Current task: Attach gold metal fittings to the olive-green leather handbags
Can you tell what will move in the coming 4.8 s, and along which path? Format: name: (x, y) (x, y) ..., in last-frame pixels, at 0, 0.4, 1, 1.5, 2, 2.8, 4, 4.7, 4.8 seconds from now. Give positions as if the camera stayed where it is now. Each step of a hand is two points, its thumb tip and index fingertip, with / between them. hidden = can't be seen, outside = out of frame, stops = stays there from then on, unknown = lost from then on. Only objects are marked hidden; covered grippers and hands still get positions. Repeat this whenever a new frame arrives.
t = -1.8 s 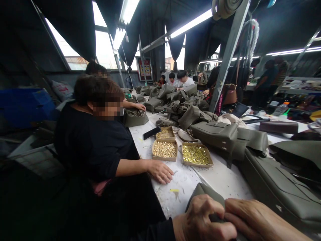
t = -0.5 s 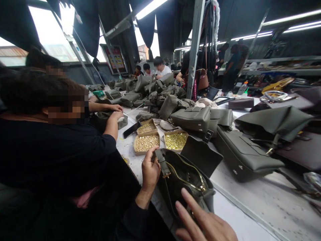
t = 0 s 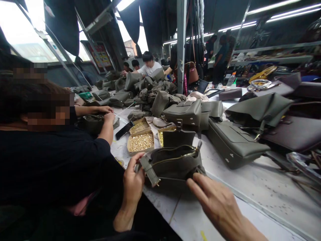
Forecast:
olive-green leather handbag: (173, 166) (177, 181) (176, 181) (177, 184) (178, 190) (174, 185) (174, 184) (181, 192) (180, 192)
small gold metal fitting: hidden hidden hidden hidden hidden hidden (178, 133) (195, 166) (194, 166)
left hand: (146, 166)/(144, 156) (166, 203)/(175, 208) (185, 152)/(191, 148) (179, 143)/(186, 151) (185, 167)/(190, 170) (191, 180)/(192, 188) (186, 168)/(189, 174) (191, 169)/(190, 179) (192, 169)/(189, 180)
right hand: (200, 190)/(187, 184) (202, 178)/(197, 175) (206, 172)/(201, 167) (208, 165)/(200, 154) (206, 164)/(198, 155) (192, 172)/(185, 164) (176, 132)/(179, 134) (198, 167)/(199, 169) (197, 167)/(198, 170)

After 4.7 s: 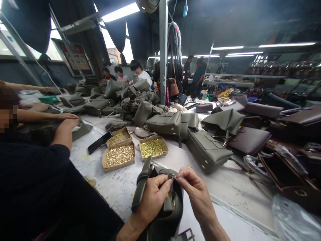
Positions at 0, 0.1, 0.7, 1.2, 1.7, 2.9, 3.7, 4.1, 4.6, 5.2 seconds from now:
olive-green leather handbag: (161, 208) (161, 208) (163, 210) (160, 202) (156, 194) (159, 221) (159, 222) (162, 214) (159, 199) (163, 195)
small gold metal fitting: (175, 177) (175, 177) (174, 178) (174, 179) hidden hidden (166, 188) (159, 184) (162, 179) (168, 169)
left hand: (172, 180)/(171, 191) (173, 181)/(171, 193) (174, 182)/(173, 194) (173, 183)/(177, 188) (173, 187)/(181, 187) (149, 179)/(152, 178) (167, 191)/(166, 201) (159, 186)/(161, 193) (164, 177)/(168, 180) (173, 173)/(172, 172)
right hand: (178, 177)/(179, 180) (177, 178)/(178, 180) (177, 181)/(177, 180) (177, 181)/(176, 181) (179, 184)/(178, 185) (175, 191)/(173, 192) (161, 181)/(161, 180) (172, 165)/(168, 167) (178, 165)/(172, 162) (174, 161)/(175, 161)

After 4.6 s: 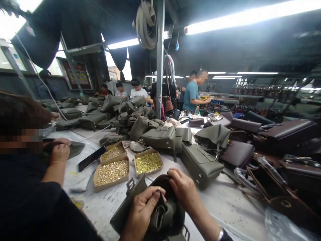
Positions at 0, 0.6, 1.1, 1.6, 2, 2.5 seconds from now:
olive-green leather handbag: (155, 213) (159, 209) (161, 210) (162, 221) (163, 220) (164, 218)
small gold metal fitting: (159, 191) (165, 180) (167, 179) hidden hidden hidden
left hand: (161, 188)/(165, 192) (169, 183)/(168, 184) (171, 181)/(168, 181) (166, 183)/(167, 185) stops
right hand: (174, 177)/(169, 174) (170, 173)/(171, 173) (169, 172)/(171, 171) (169, 174)/(170, 176) stops

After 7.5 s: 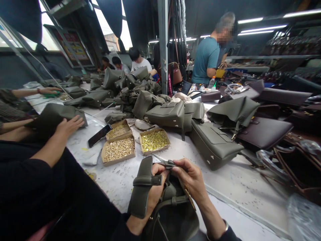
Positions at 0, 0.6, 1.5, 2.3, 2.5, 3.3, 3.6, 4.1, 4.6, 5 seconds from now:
olive-green leather handbag: (168, 204) (169, 206) (168, 207) (164, 207) (159, 202) (167, 200) (168, 201) (165, 201) (164, 202) (167, 203)
left hand: (167, 168)/(167, 173) (164, 167)/(163, 167) (167, 171)/(168, 168) (165, 168)/(169, 164) (167, 165)/(168, 166) (173, 163)/(166, 163) (174, 164)/(165, 164) (175, 166)/(171, 162) (173, 168)/(173, 162) (175, 171)/(172, 162)
right hand: (174, 169)/(174, 166) (173, 171)/(172, 167) (174, 175)/(171, 171) (175, 168)/(171, 167) (171, 163)/(171, 166) (176, 162)/(175, 165) (175, 163)/(175, 165) (172, 164)/(173, 167) (177, 169)/(175, 165) (173, 168)/(176, 169)

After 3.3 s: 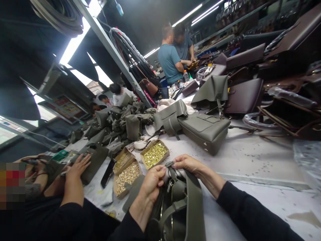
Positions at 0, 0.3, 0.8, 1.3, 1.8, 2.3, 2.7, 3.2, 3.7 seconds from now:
olive-green leather handbag: (176, 206) (177, 207) (175, 208) (174, 209) (176, 209) (179, 209) (179, 210) stops
left hand: (169, 168)/(166, 171) (170, 169)/(166, 173) (172, 170)/(171, 168) (171, 173)/(171, 167) (172, 175)/(171, 167) (176, 176)/(175, 168) (176, 174)/(173, 168) (178, 175)/(174, 169) (176, 177)/(176, 169)
right hand: (171, 167)/(174, 169) (171, 167)/(174, 169) (170, 169)/(173, 172) (175, 172)/(174, 170) (171, 173)/(177, 173) unknown

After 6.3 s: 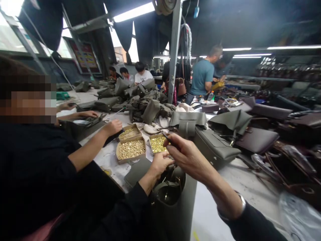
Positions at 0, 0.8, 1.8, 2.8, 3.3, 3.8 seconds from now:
olive-green leather handbag: hidden (175, 193) (177, 198) (181, 198) (183, 199) (185, 199)
thin metal hand tool: (166, 137) (184, 146) (179, 165) hidden hidden hidden
right hand: (167, 146)/(163, 148) (182, 153)/(182, 154) (190, 175)/(180, 169) (194, 174)/(187, 170) (195, 173)/(188, 172) (198, 173)/(188, 170)

